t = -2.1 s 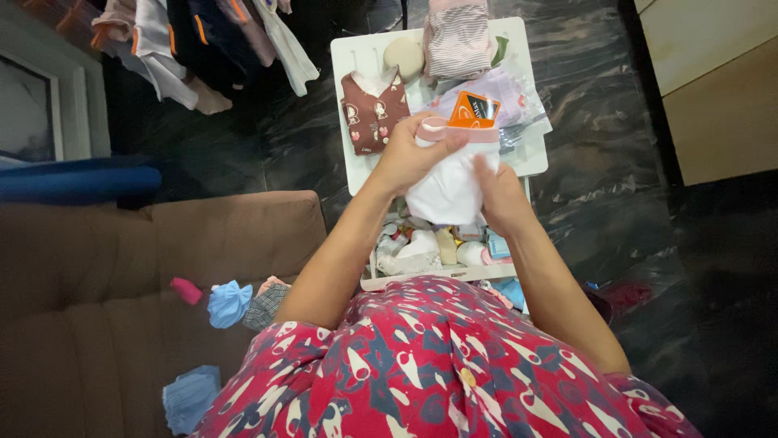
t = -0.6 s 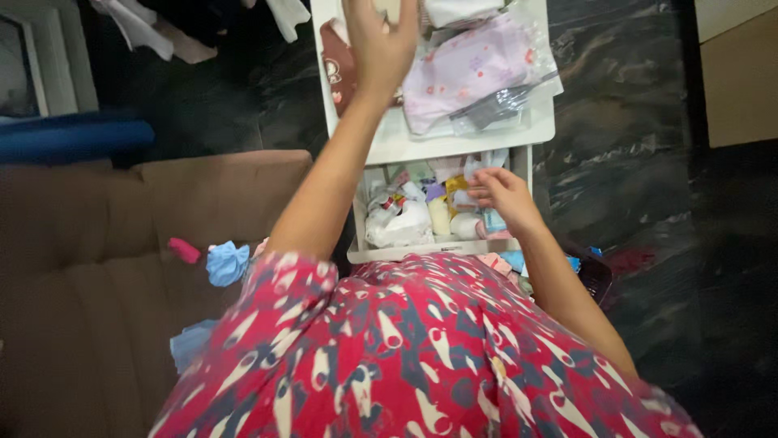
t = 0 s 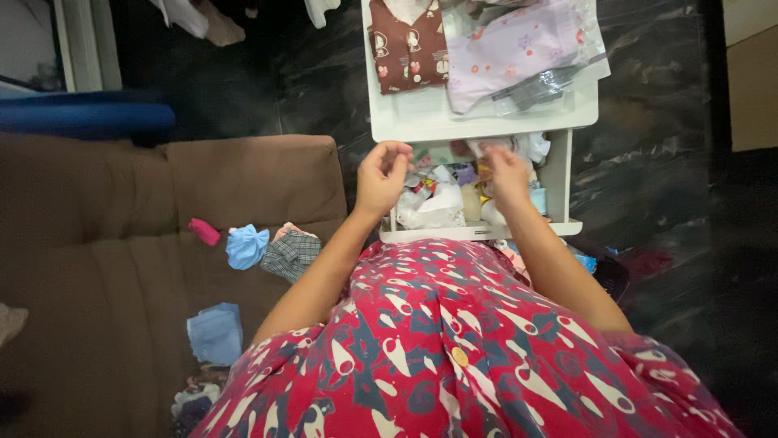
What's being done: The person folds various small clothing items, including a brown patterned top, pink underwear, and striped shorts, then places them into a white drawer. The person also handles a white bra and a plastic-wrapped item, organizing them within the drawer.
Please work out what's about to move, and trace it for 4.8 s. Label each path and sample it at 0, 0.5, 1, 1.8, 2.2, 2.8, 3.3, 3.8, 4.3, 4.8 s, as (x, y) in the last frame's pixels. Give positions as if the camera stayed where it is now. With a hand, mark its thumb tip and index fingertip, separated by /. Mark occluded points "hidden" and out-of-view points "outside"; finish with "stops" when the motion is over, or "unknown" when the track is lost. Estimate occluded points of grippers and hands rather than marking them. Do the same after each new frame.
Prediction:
pink striped underwear: (477, 150) (483, 167) (490, 171) (486, 149) (422, 145) (555, 162) (559, 105) (501, 45) (433, 108) (428, 63)
left hand: (404, 156)/(407, 151) (469, 185)/(471, 176) (461, 183)/(460, 172) (407, 109)/(406, 106) (419, 103)/(422, 90) (554, 181)/(526, 110) (413, 119)/(410, 100) outside (347, 176)/(346, 171) (331, 45)/(311, 22)
right hand: (489, 152)/(484, 149) (487, 176)/(505, 161) (493, 167)/(497, 166) (583, 152)/(582, 156) (597, 127)/(607, 139) (568, 76)/(583, 52) (716, 97)/(735, 47) (695, 24)/(676, 29) (536, 156)/(525, 153) (524, 15)/(534, 8)

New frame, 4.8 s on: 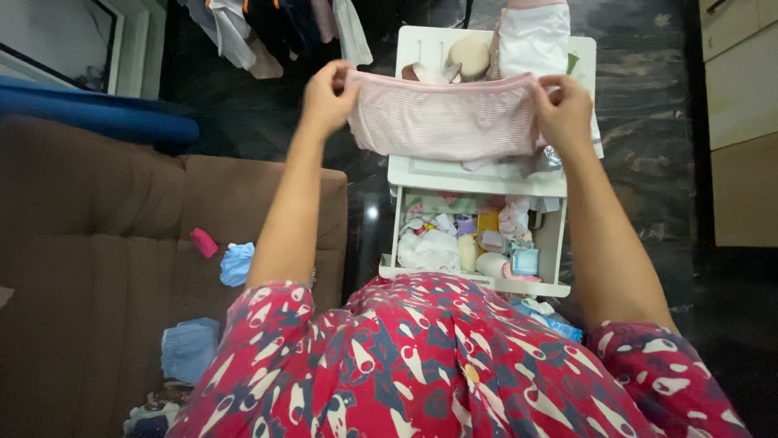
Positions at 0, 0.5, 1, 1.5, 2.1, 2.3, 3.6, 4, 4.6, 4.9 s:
pink striped underwear: (445, 117) (458, 113) (459, 111) (460, 111) (463, 105) (465, 108) (509, 159) (531, 27) hidden hidden
left hand: (363, 91)/(349, 70) (409, 147)/(401, 98) (411, 146)/(400, 95) (404, 135)/(397, 94) (438, 93)/(456, 61) (414, 83)/(453, 54) (497, 137)/(505, 137) outside (476, 62)/(471, 63) (440, 231)/(445, 220)
right hand: (532, 90)/(541, 85) (456, 155)/(465, 108) (465, 145)/(464, 116) (465, 146)/(464, 120) (452, 179)/(494, 129) (482, 193)/(506, 138) (521, 165)/(516, 146) (563, 186)/(554, 180) (532, 221)/(525, 217) (479, 235)/(473, 231)

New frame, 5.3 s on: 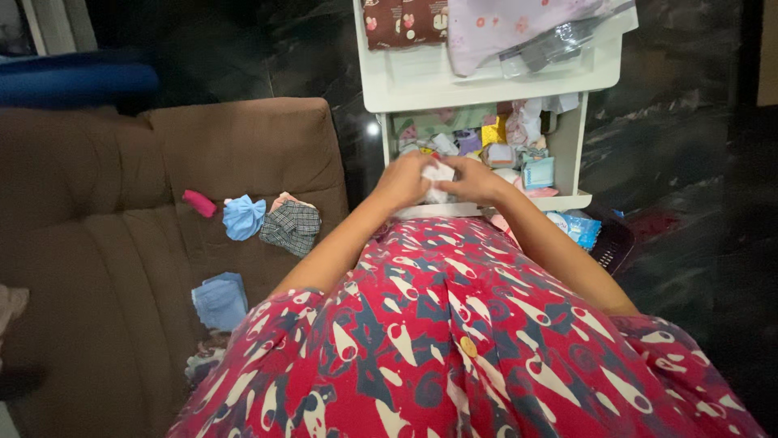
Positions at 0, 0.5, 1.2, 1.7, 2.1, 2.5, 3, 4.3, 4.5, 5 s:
crumpled white cloth: (435, 180) (512, 125) hidden hidden hidden hidden hidden hidden hidden hidden
thin lavender-white cloth: (526, 120) (526, 120) (526, 120) (526, 120) (526, 120) (526, 120) (526, 120) (526, 120) (542, 64) (491, 89)
left hand: (428, 180)/(433, 166) (434, 140)/(436, 131) (457, 167)/(459, 165) (444, 174)/(440, 163) (434, 175)/(429, 169) (462, 155)/(465, 145) (479, 128)/(498, 111) (431, 129)/(441, 90) (436, 124)/(441, 89) (456, 116)/(449, 111)
right hand: (440, 184)/(439, 164) (539, 114)/(526, 120) (489, 111)/(486, 99) (457, 170)/(452, 152) (484, 170)/(485, 162) (458, 181)/(468, 174) (460, 187)/(460, 184) (473, 84)/(486, 65) (486, 122)/(500, 96) (466, 147)/(467, 124)

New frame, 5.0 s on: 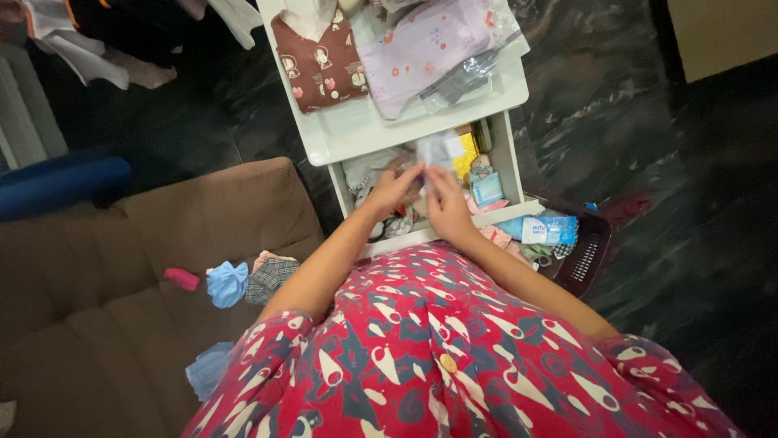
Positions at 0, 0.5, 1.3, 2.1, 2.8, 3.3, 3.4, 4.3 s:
thin lavender-white cloth: (435, 153) (404, 180) (422, 192) (403, 205) (418, 187) (421, 207) (420, 208) (412, 214)
left hand: (416, 167)/(410, 162) (396, 182)/(397, 183) (407, 196)/(405, 194) (394, 185)/(397, 196) (390, 164)/(397, 189) (400, 170)/(390, 194) (404, 171)/(392, 196) (392, 159)/(396, 171)
right hand: (432, 194)/(428, 173) (423, 202)/(428, 179) (448, 177)/(452, 161) (422, 213)/(415, 195) (456, 160)/(464, 148) (453, 197)/(446, 203) (448, 202)/(436, 198) (396, 228)/(398, 219)

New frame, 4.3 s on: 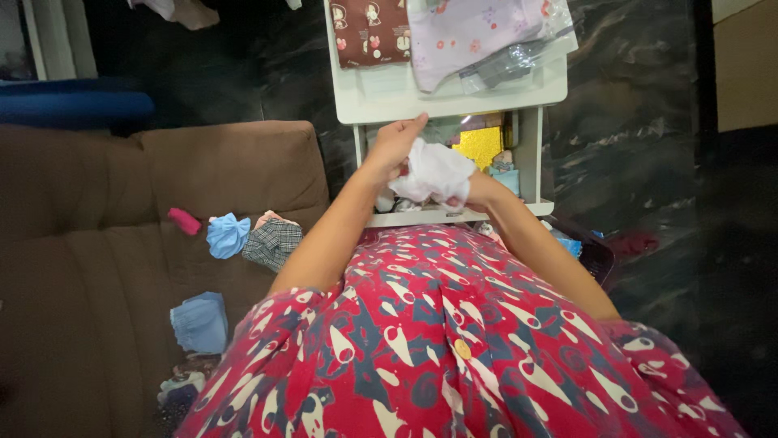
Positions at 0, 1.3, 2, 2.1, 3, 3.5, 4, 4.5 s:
thin lavender-white cloth: (433, 174) (429, 178) (426, 154) (423, 161) (440, 166) (474, 136) hidden hidden
small white and pink box: hidden (472, 136) (462, 164) stops
left hand: (421, 119)/(422, 134) (379, 105)/(409, 132) (379, 117)/(429, 131) (381, 125)/(434, 140) (441, 141)/(452, 147) (404, 167)/(402, 146) (400, 141)/(392, 137) (411, 129)/(410, 122)
right hand: (413, 185)/(417, 177) (479, 143)/(479, 131) (453, 160)/(443, 157) (446, 170)/(437, 181) (430, 192)/(453, 142) (480, 115)/(475, 111) (486, 120)/(474, 120) (472, 88)/(461, 86)

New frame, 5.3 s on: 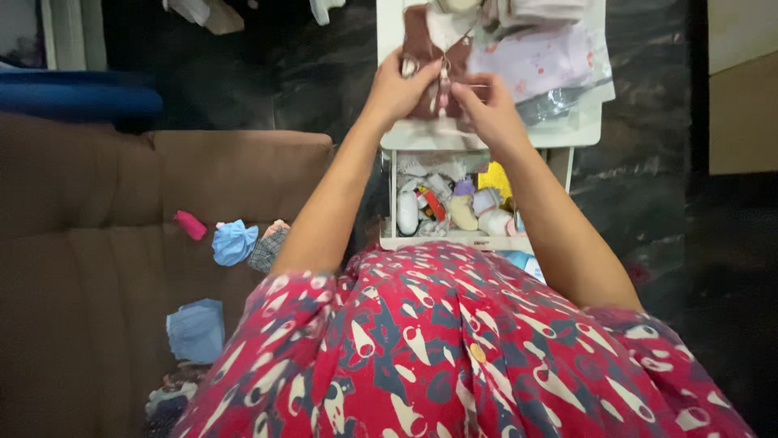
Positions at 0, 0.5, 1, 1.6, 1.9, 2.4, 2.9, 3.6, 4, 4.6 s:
pink striped underwear: (541, 10) (541, 10) (541, 10) (541, 10) (541, 10) outside outside (517, 112) (458, 223) (459, 234)
stack of folded pink underwear: (504, 17) (504, 17) (504, 17) (504, 17) (504, 17) outside outside (505, 103) (448, 214) (445, 227)
brown patterned top: (435, 67) (439, 186) (444, 166) (412, 154) stops
left hand: (436, 66)/(425, 60) (436, 178)/(438, 181) (438, 190)/(427, 154) (439, 172)/(435, 137) (494, 142)/(482, 130) outside outside (481, 132)/(485, 106) (443, 227)/(414, 195) (449, 249)/(466, 210)
right hand: (460, 90)/(465, 82) (458, 181)/(454, 182) (452, 140)/(454, 132) (483, 140)/(478, 136) outside outside outside (530, 148)/(510, 113) (458, 220)/(452, 200) (451, 216)/(444, 217)

